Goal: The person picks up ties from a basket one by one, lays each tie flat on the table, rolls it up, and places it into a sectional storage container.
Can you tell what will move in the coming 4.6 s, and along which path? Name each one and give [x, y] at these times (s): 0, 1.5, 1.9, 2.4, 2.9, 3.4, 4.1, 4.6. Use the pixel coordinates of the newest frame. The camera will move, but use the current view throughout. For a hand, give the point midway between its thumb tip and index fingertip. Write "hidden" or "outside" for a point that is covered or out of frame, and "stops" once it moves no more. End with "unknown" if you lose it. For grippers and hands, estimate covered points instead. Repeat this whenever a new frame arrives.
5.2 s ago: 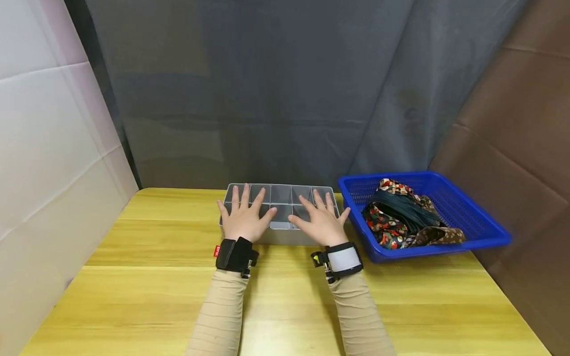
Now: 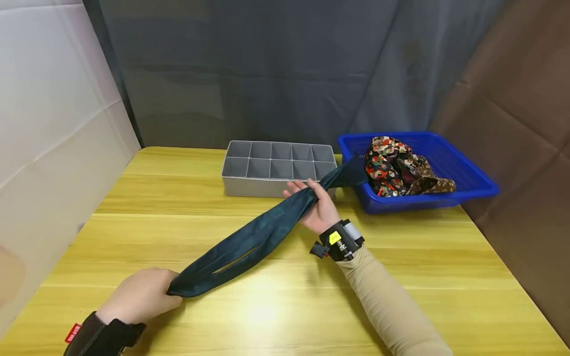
dark teal necktie: [271, 227] [284, 244] [285, 243] [282, 227] [293, 231] [304, 230] [313, 231] [354, 230]
left hand: [187, 296] [168, 244] [173, 229] [169, 218] [178, 232] [190, 230] [187, 231] [183, 233]
right hand: [310, 181] [437, 216] [410, 219] [430, 223] [431, 223] [441, 225] [441, 212] [285, 240]

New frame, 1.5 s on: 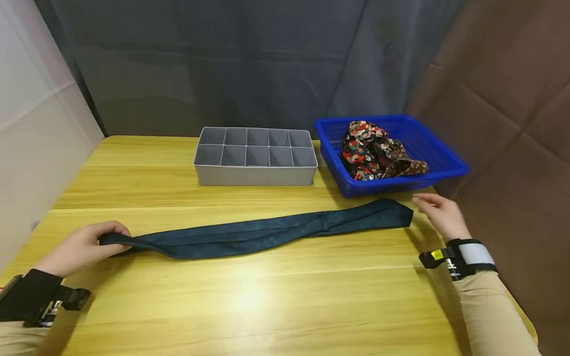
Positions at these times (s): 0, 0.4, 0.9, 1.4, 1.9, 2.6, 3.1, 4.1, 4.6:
dark teal necktie: [263, 233] [263, 233] [260, 216] [271, 220] [283, 218] [292, 219] [332, 217] [300, 221] [314, 220]
left hand: [137, 239] [141, 223] [137, 212] [147, 227] [161, 223] [158, 224] [154, 227] [154, 225] [178, 209]
right hand: [411, 199] [386, 203] [405, 206] [406, 207] [415, 208] [414, 195] [262, 229] [179, 239] [195, 218]

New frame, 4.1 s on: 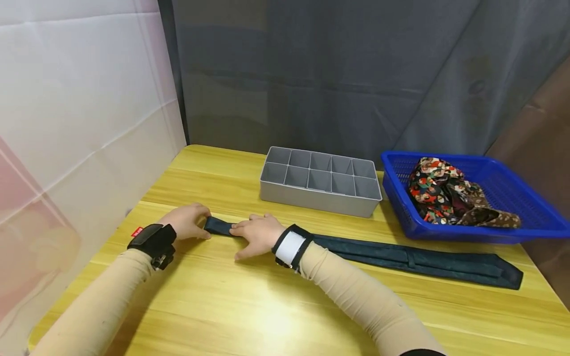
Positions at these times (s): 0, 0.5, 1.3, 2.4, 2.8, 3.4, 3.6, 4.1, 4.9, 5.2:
dark teal necktie: [356, 250] [373, 253] [383, 253] [378, 252] [389, 253] [391, 253] [388, 252] [388, 252] [379, 250] [399, 254]
left hand: [218, 228] [242, 218] [251, 232] [250, 224] [275, 225] [280, 232] [281, 228] [266, 235] [273, 220] [285, 231]
right hand: [238, 245] [256, 229] [263, 246] [263, 249] [286, 249] [290, 248] [290, 248] [290, 249] [284, 246] [302, 244]

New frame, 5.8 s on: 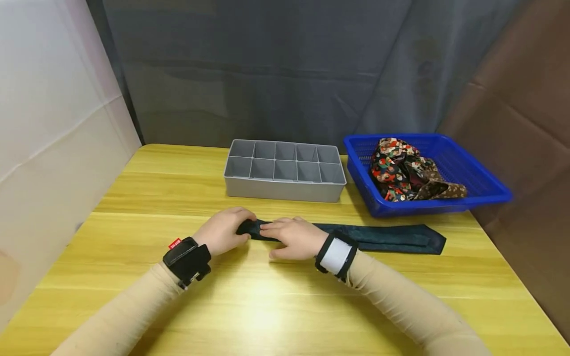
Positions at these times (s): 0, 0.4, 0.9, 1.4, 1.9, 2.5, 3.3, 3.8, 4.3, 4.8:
dark teal necktie: [358, 236] [356, 234] [340, 230] [358, 228] [339, 226] [341, 226] [341, 235] [286, 233] [310, 234] [313, 225]
left hand: [259, 228] [244, 230] [237, 216] [261, 225] [271, 234] [259, 226] [248, 214] [268, 233] [277, 238] [282, 241]
right hand: [270, 243] [268, 240] [254, 239] [277, 237] [281, 239] [281, 240] [261, 240] [298, 245] [347, 246] [298, 246]

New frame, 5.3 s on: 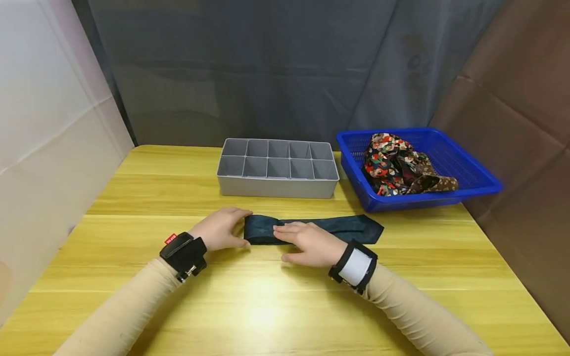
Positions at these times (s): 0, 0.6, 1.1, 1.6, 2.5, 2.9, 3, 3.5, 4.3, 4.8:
dark teal necktie: [305, 222] [292, 221] [261, 224] [259, 224] [274, 228] [264, 227] [261, 226] [255, 226] [270, 220] [283, 220]
left hand: [258, 227] [247, 238] [239, 217] [250, 213] [272, 225] [254, 222] [251, 222] [244, 221] [270, 223] [284, 231]
right hand: [284, 246] [276, 245] [265, 242] [270, 240] [288, 238] [280, 239] [276, 239] [270, 239] [284, 233] [297, 233]

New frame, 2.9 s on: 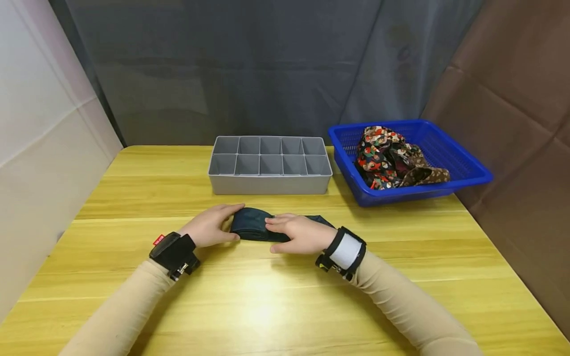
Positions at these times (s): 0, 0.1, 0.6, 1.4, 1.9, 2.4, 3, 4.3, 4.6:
dark teal necktie: [258, 225] [255, 225] [248, 225] [263, 218] [277, 218] [273, 219] [268, 221] [270, 212] [268, 213]
left hand: [247, 220] [244, 221] [238, 220] [264, 221] [278, 229] [270, 220] [271, 235] [273, 220] [272, 213]
right hand: [274, 237] [271, 237] [264, 237] [278, 231] [291, 231] [287, 243] [283, 228] [294, 204] [294, 205]

